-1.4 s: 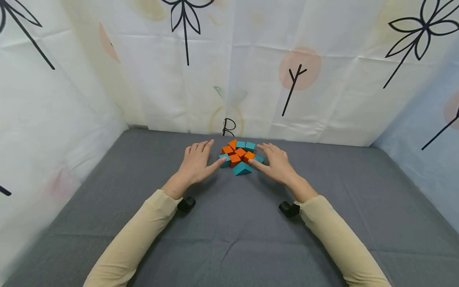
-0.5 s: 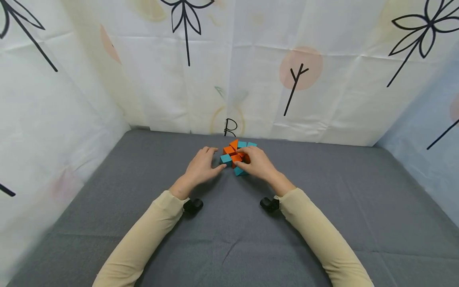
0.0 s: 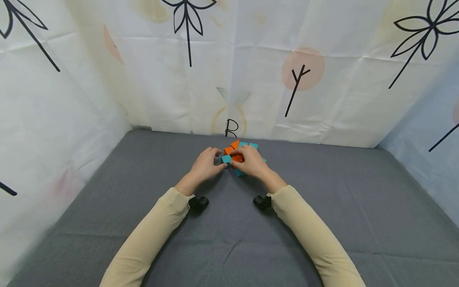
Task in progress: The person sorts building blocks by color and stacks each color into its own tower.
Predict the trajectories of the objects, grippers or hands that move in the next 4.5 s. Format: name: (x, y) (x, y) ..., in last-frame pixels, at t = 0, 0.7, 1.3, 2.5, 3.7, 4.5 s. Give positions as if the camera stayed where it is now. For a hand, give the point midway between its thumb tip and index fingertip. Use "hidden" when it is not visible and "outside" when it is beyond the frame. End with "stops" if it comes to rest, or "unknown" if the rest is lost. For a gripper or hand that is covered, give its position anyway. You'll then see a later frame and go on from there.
teal cube: (227, 160) (227, 160) (224, 159) (212, 166) (205, 171) (205, 171)
left hand: (224, 160) (223, 161) (221, 160) (209, 167) (202, 171) (203, 171)
right hand: (229, 158) (228, 159) (224, 158) (214, 168) (206, 171) (217, 160)

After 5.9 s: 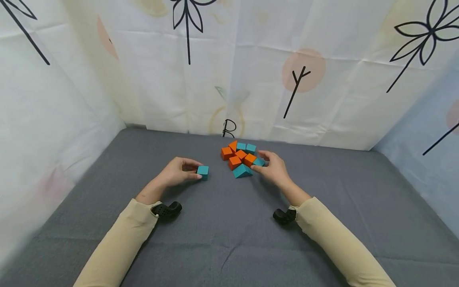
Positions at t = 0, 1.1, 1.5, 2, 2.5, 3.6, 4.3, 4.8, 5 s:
teal cube: (259, 163) (259, 164) (260, 162) (256, 159) (242, 159) (220, 169) (214, 173) stops
right hand: (255, 159) (258, 164) (258, 162) (255, 159) (240, 159) (217, 169) (211, 173) stops

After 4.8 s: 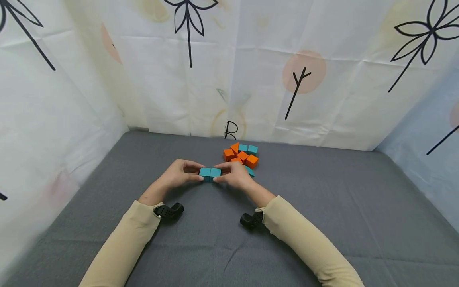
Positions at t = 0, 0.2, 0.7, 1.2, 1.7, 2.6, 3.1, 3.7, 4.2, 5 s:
right hand: (212, 174) (212, 174) (216, 170) (226, 163) (237, 154) (245, 147) (244, 147) (244, 148) (245, 146) (244, 141)

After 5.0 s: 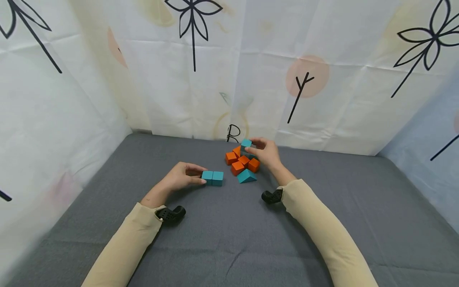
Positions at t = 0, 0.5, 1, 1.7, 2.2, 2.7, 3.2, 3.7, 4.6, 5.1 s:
teal cube: (246, 145) (239, 148) (231, 151) (219, 161) (212, 166) (208, 169) stops
right hand: (246, 144) (240, 147) (232, 151) (220, 161) (213, 165) (209, 168) (208, 170) (207, 171) (219, 162) (236, 154)

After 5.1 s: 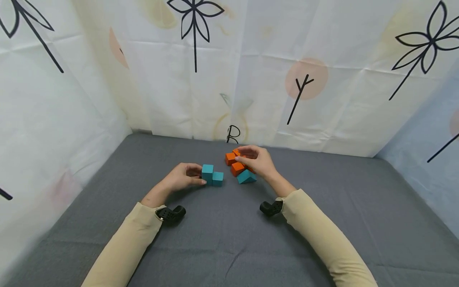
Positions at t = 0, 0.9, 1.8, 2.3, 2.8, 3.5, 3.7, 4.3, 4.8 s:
teal cube: (255, 154) (255, 154) (255, 154) (255, 155) (255, 152) (249, 148) (245, 149) (235, 159) (227, 167)
right hand: (236, 155) (252, 151) (256, 154) (256, 155) (258, 151) (251, 147) (247, 149) (236, 158) (228, 166)

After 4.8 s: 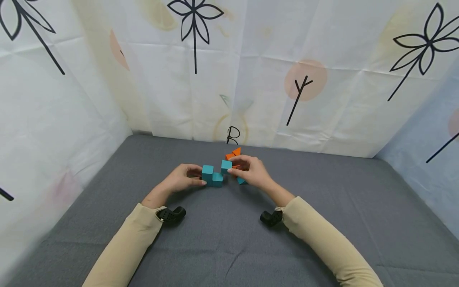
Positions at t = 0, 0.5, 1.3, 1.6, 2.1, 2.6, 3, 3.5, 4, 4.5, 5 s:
teal cube: (227, 167) (220, 172) stops
teal triangular block: (242, 181) (242, 181) (242, 181) (242, 181) (242, 181) (242, 181) (245, 179) (246, 180) (243, 180) (239, 173) (237, 165)
right hand: (228, 166) (222, 171) (220, 170) (226, 169) (238, 171) (243, 174) (244, 177) (246, 179) (244, 179) (240, 173) (237, 163)

